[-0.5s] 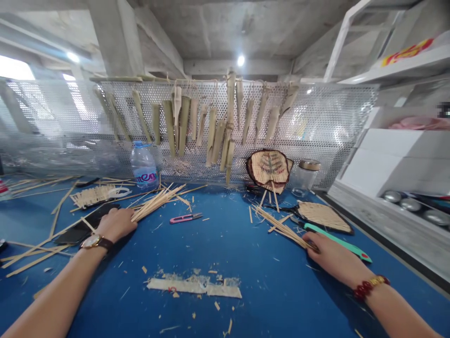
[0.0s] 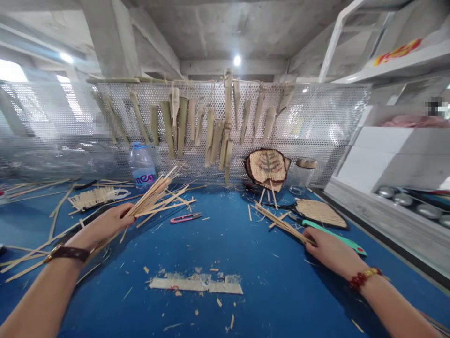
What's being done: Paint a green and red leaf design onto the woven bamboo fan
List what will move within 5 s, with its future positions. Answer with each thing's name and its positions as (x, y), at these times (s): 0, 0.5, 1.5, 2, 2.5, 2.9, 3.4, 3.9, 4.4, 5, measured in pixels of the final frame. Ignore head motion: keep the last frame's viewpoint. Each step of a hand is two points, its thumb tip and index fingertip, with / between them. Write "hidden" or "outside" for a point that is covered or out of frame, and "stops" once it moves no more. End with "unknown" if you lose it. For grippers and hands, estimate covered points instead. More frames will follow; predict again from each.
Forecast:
bundle of long bamboo strips: (140, 221) (155, 225) (185, 233) (198, 237) (173, 246) stops
bundle of thin bamboo strips: (299, 236) (297, 236) (343, 276) outside outside outside (367, 305) (418, 306) (431, 337) hidden
flat bamboo strip: hidden hidden hidden hidden (282, 243) (267, 237) (275, 252) (268, 248) (274, 257) (271, 253)
right hand: (309, 242)/(309, 247) (299, 237)/(301, 242) (348, 293)/(344, 276) (360, 264)/(351, 267) (279, 237)/(277, 238) (322, 234)/(304, 230) (306, 261)/(298, 251) (313, 243)/(313, 250) (295, 239)/(296, 250) (301, 201)/(289, 205)

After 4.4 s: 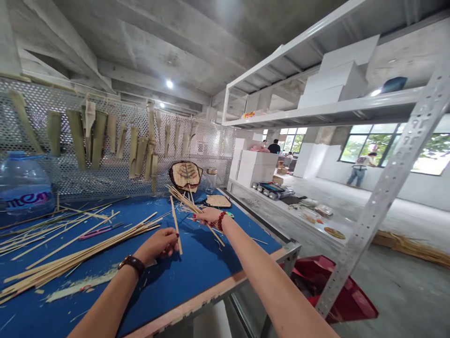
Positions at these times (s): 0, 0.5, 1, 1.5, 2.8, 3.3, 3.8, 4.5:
bundle of thin bamboo strips: (198, 212) (195, 196) (197, 202) (197, 201) (233, 219) (202, 221) (189, 217) (198, 215)
left hand: (184, 235)/(177, 241) (184, 233)/(177, 239) (184, 234)/(177, 240) (184, 236)/(177, 241) (182, 235)/(176, 242) (183, 233)/(180, 243) (186, 238)/(186, 236) (125, 240)/(125, 235)
right hand: (193, 214)/(195, 222) (192, 190)/(188, 194) (191, 205)/(190, 207) (193, 209)/(190, 213) (245, 233)/(243, 234) (198, 227)/(196, 230) (185, 225)/(184, 226) (204, 224)/(204, 228)

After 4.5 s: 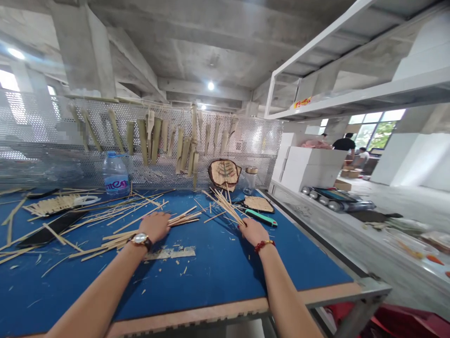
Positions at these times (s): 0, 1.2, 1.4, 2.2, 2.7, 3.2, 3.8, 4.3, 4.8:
bundle of thin bamboo strips: (236, 216) (245, 235) stops
flat bamboo strip: hidden (197, 233) (199, 242) (190, 254) (187, 253) (183, 253) (201, 276) (201, 274) (197, 273)
left hand: (171, 227)/(172, 223) (209, 219)/(210, 222) (211, 221)/(213, 229) (206, 230)/(209, 228) (204, 230)/(210, 228) (206, 222)/(208, 228) (208, 227)/(204, 234) stops
right hand: (241, 227)/(242, 231) (212, 204)/(207, 209) (214, 207)/(211, 211) (214, 211)/(212, 213) (216, 214)/(214, 215) (211, 215)/(212, 218) (207, 222)/(206, 225) (208, 221)/(209, 224) unknown

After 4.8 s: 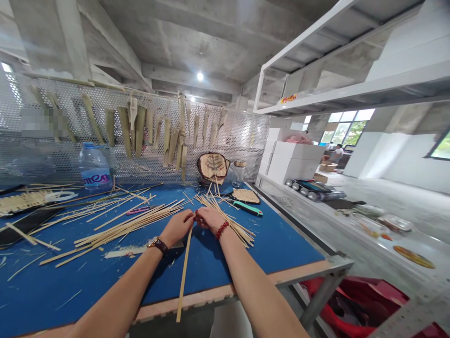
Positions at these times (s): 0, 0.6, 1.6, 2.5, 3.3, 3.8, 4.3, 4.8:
flat bamboo strip: (186, 263) (187, 259) (186, 264) (180, 261) (190, 239) (190, 235) (189, 228) (190, 220)

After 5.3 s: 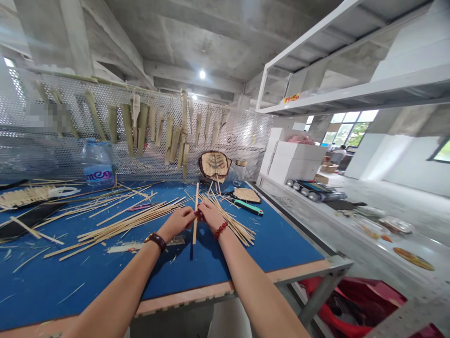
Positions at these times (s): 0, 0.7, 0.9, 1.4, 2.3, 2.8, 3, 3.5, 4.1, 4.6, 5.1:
flat bamboo strip: (196, 214) (196, 211) (193, 203) (190, 223) hidden hidden hidden hidden hidden hidden hidden
flat bamboo strip: hidden hidden hidden hidden hidden hidden hidden (191, 214) (191, 263) (191, 268) (190, 271)
left hand: (198, 211)/(191, 221) (198, 210)/(194, 218) (195, 205)/(191, 215) (192, 210)/(191, 219) (157, 210)/(154, 211) (185, 207)/(186, 207) (184, 207)/(186, 206) (193, 212)/(194, 217) (199, 218)/(195, 224) (197, 216)/(192, 220) (196, 217)/(191, 217)
right hand: (197, 206)/(199, 209) (196, 205)/(198, 209) (203, 205)/(204, 208) (203, 200)/(204, 206) (222, 208)/(219, 204) (201, 201)/(199, 208) (203, 201)/(203, 212) (216, 195)/(215, 200) (197, 210)/(196, 213) (196, 213)/(196, 217) (194, 215)/(195, 220)

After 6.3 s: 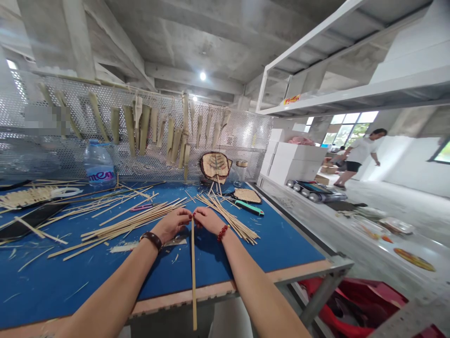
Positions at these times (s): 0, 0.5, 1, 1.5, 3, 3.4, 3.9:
flat bamboo strip: (193, 270) (195, 276) (201, 267) (206, 252) (187, 248) (184, 247) (191, 239)
right hand: (195, 216)/(194, 220) (195, 220)/(194, 224) (190, 215)/(194, 221) (194, 210)/(197, 216) (195, 212)/(195, 216) (195, 212)/(195, 216) (199, 208)/(199, 214)

